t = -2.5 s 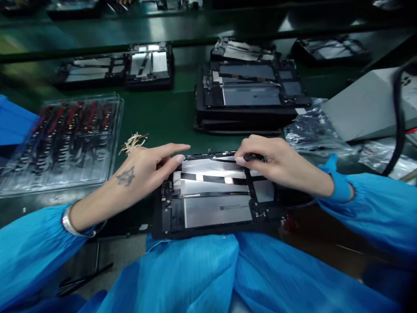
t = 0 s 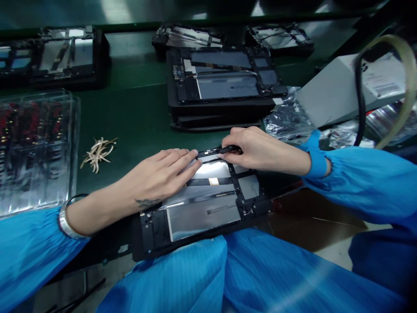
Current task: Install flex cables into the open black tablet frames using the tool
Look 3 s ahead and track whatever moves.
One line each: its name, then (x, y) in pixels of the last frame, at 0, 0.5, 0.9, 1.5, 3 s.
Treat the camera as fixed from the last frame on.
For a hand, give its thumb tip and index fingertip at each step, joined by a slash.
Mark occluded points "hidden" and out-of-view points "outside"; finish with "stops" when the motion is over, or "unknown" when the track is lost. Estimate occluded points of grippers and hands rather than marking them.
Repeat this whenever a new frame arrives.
open black tablet frame: (203, 197) (198, 198) (200, 188) hidden hidden
black tweezers: (231, 150) (290, 275) (233, 252) hidden hidden
black foam sheet: hidden hidden hidden (188, 236) (214, 199)
left hand: (184, 174)/(200, 163) (203, 155)/(215, 152) (210, 147)/(207, 147) (206, 125)/(194, 136) (188, 158)/(181, 133)
right hand: (224, 154)/(226, 156) (301, 299)/(210, 243) (214, 247)/(199, 232) unknown

